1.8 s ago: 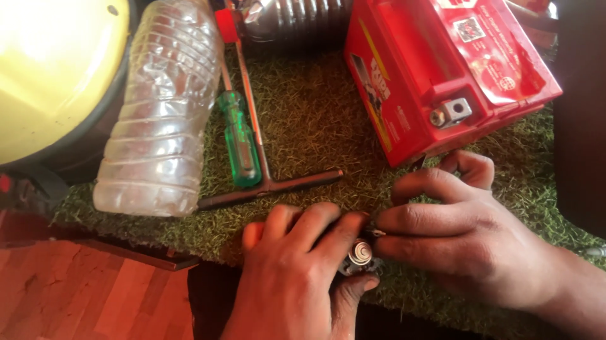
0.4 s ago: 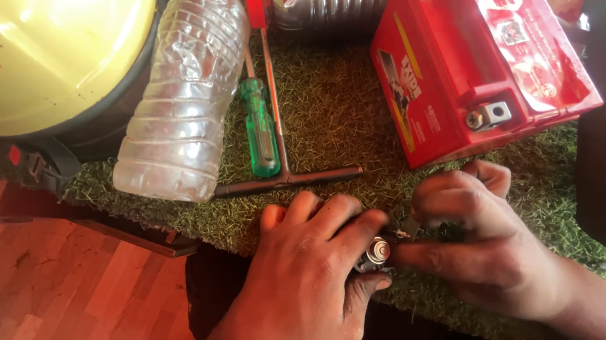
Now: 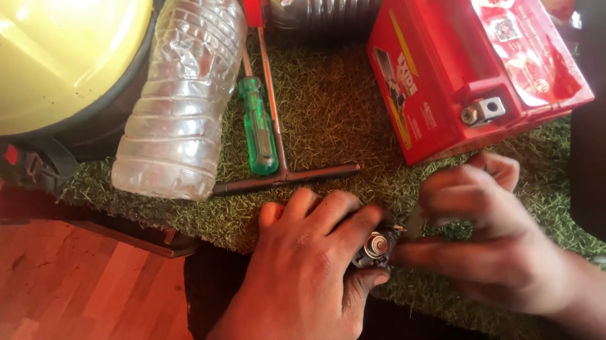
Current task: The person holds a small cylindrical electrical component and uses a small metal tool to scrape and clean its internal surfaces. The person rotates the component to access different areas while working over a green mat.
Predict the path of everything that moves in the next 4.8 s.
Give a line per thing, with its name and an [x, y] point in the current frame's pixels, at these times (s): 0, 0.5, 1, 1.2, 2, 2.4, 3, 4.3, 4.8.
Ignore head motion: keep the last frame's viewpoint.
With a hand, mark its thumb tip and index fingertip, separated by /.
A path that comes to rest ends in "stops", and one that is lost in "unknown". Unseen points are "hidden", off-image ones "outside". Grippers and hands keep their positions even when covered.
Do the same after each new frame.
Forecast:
small cylindrical motor component: [374, 249] [372, 252] [374, 256] [374, 255] [361, 259] [362, 258] [362, 257] [366, 254] [372, 255]
small flat metal scraper blade: [414, 224] [410, 232] [395, 221] hidden hidden hidden hidden hidden hidden
left hand: [380, 285]/[376, 217] [381, 284]/[377, 220] [392, 282]/[373, 217] [393, 280]/[372, 218] [388, 282]/[347, 237] [387, 271]/[348, 236] [378, 274]/[347, 240] [384, 271]/[355, 232] [403, 279]/[365, 218]
right hand: [430, 269]/[403, 255] [448, 255]/[417, 243] [438, 247]/[402, 232] [435, 257]/[404, 242] [430, 276]/[412, 251] [416, 273]/[403, 251] [420, 292]/[395, 258] [440, 232]/[426, 208] [433, 260]/[410, 234]

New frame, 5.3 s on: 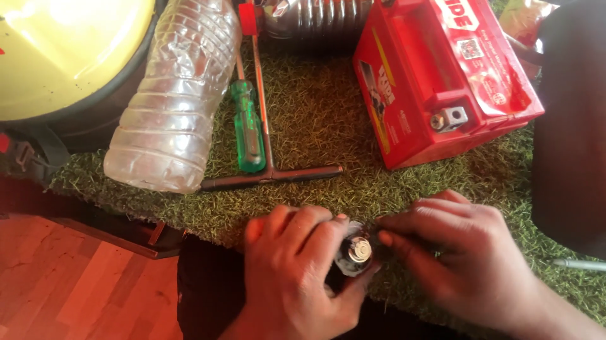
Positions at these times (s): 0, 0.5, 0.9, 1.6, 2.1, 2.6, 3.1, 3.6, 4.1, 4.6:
left hand: [373, 267]/[348, 224] [382, 277]/[354, 225] [385, 277]/[357, 225] [385, 274]/[357, 223] [382, 272]/[353, 226] [372, 267]/[353, 220] [381, 269]/[354, 219] [381, 269]/[353, 219] [378, 258]/[348, 218] [379, 264]/[349, 215]
right hand: [390, 245]/[385, 226] [391, 250]/[389, 230] [396, 254]/[384, 233] [393, 245]/[385, 240] [391, 249]/[392, 238] [388, 248]/[391, 234] [394, 238]/[388, 232] [391, 248]/[389, 239] [381, 245]/[384, 237] [395, 241]/[392, 224]

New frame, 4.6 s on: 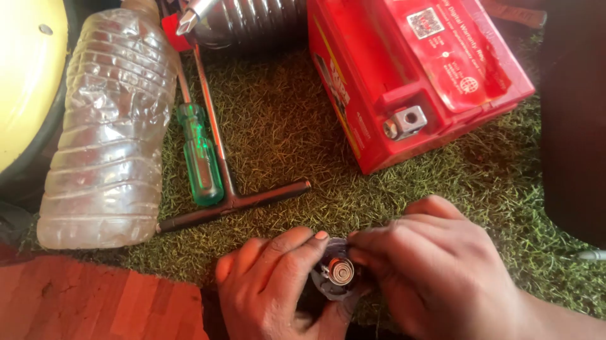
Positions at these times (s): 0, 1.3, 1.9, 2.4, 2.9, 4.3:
left hand: [358, 291]/[318, 238] [365, 298]/[304, 251] [367, 300]/[310, 255] [365, 296]/[310, 258] [361, 297]/[312, 256] [365, 289]/[315, 257]
right hand: [374, 262]/[364, 246] [371, 273]/[361, 252] [369, 270]/[361, 249] [377, 283]/[366, 253] [379, 281]/[367, 245] [394, 268]/[357, 236]

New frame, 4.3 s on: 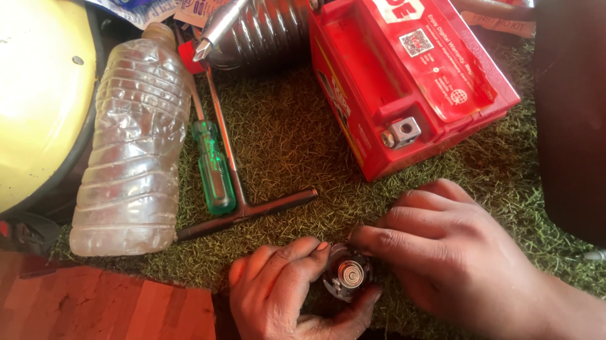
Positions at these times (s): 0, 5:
small cylindrical motor component: [346, 274] [336, 265]
right hand: [397, 266]/[360, 236] [524, 242]/[488, 204]

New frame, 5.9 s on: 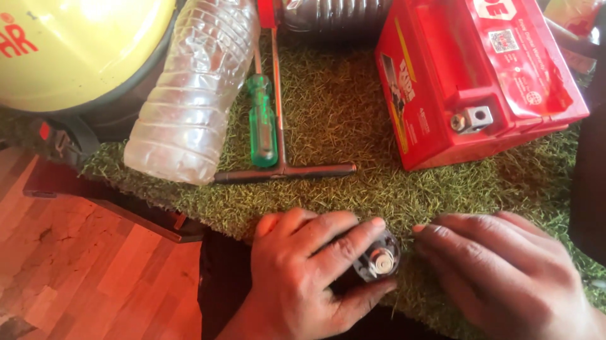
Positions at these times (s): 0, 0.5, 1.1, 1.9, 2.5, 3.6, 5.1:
small cylindrical motor component: [376, 261] [369, 262] [360, 263] [370, 284] [382, 260] [395, 283] [397, 275]
small flat metal scraper blade: [407, 237] [436, 206] [427, 221] [416, 242] [422, 238] [417, 267] hidden
left hand: [391, 287]/[376, 220] [381, 228]/[392, 215] [383, 303]/[368, 231] [363, 274]/[384, 254] [408, 306]/[374, 281] [421, 321]/[395, 244] [424, 309]/[391, 238]
right hand: [430, 259]/[425, 225] [448, 217]/[454, 195] [455, 246]/[459, 216] [438, 251]/[433, 230] [440, 251]/[435, 231] [433, 280]/[431, 260] [429, 268]/[429, 253]

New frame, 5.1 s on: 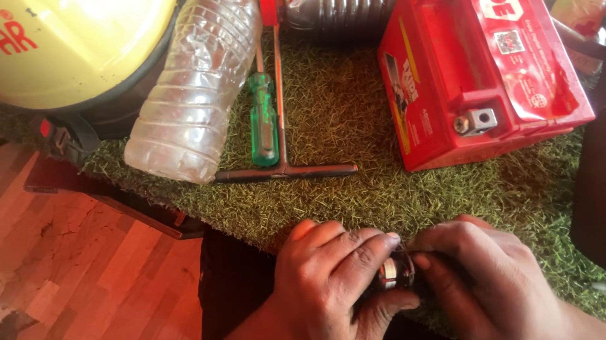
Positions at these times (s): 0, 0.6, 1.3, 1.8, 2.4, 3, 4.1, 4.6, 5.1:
small cylindrical motor component: [391, 272] [390, 271] [396, 285] [396, 281] [395, 287] [394, 287] [392, 280] [393, 279] [391, 275]
left hand: [417, 305]/[386, 235] [416, 300]/[385, 230] [413, 319]/[399, 248] [413, 320]/[394, 243] [407, 324]/[394, 249] [407, 317]/[396, 248] [407, 305]/[397, 246] [405, 304]/[397, 245] [400, 299]/[397, 245]
right hand: [423, 265]/[423, 251] [425, 267]/[422, 254] [436, 284]/[434, 272] [426, 274]/[429, 258] [422, 276]/[427, 267] [426, 278]/[428, 270] [421, 278]/[426, 267] [423, 271]/[425, 259] [427, 280]/[430, 270]

